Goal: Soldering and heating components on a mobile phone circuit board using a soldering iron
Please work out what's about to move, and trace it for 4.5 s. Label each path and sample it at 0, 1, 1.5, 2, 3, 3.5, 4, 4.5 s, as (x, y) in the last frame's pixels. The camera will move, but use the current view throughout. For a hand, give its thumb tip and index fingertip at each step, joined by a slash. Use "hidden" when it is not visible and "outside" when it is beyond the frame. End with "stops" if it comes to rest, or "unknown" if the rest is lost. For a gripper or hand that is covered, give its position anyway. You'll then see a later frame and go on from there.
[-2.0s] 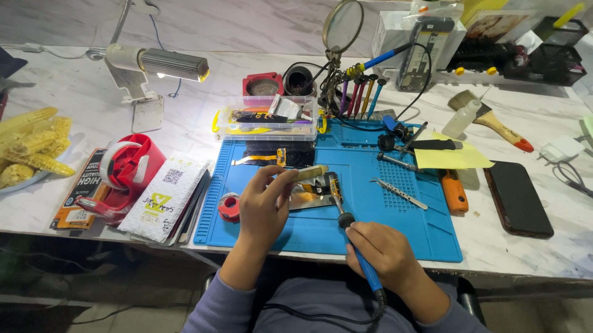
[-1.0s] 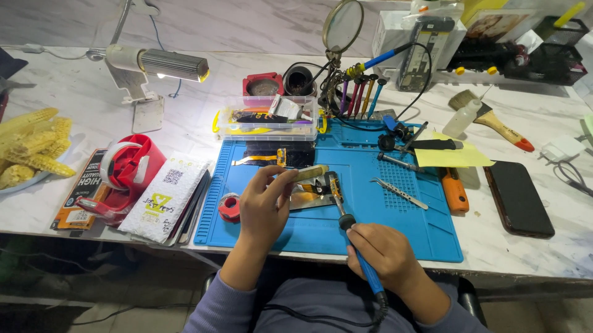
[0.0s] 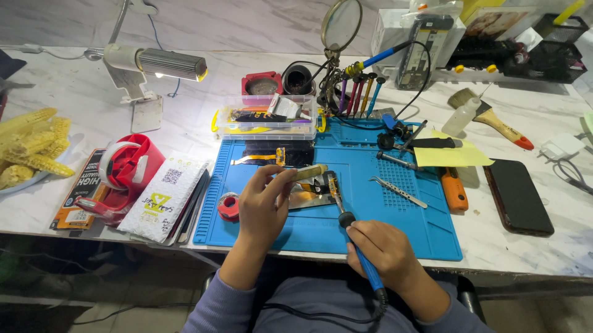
right hand: (349, 241)/(349, 231) (350, 242)/(350, 230) (351, 241)/(350, 230) (349, 239)/(350, 229) (346, 241)/(346, 229) (346, 240)/(346, 228) (346, 237)/(348, 224) (347, 233)/(347, 220)

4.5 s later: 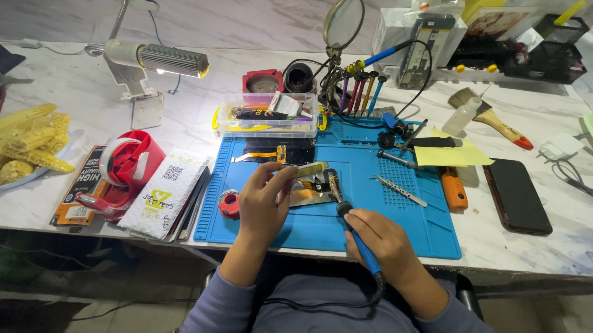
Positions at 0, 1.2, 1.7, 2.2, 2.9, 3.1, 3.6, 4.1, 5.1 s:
blue-handled soldering iron: (353, 228) (362, 197) (340, 104) (346, 126) (349, 135) (347, 136) (341, 140) (335, 140) (335, 140)
clear syringe tube of yellow flux: (304, 170) (292, 206) (302, 203) (326, 178) (326, 181) (326, 182) (324, 185) (320, 183) (319, 183)
left hand: (289, 179)/(295, 169) (267, 215)/(274, 207) (293, 225)/(282, 217) (322, 183)/(320, 172) (320, 188)/(313, 175) stops
right hand: (347, 231)/(348, 218) (343, 196)/(351, 179) (326, 107)/(343, 118) (334, 117)/(348, 130) (335, 121)/(349, 135) (332, 122)/(346, 137) (329, 126)/(342, 140) (322, 131)/(335, 143) (324, 130)/(336, 142)

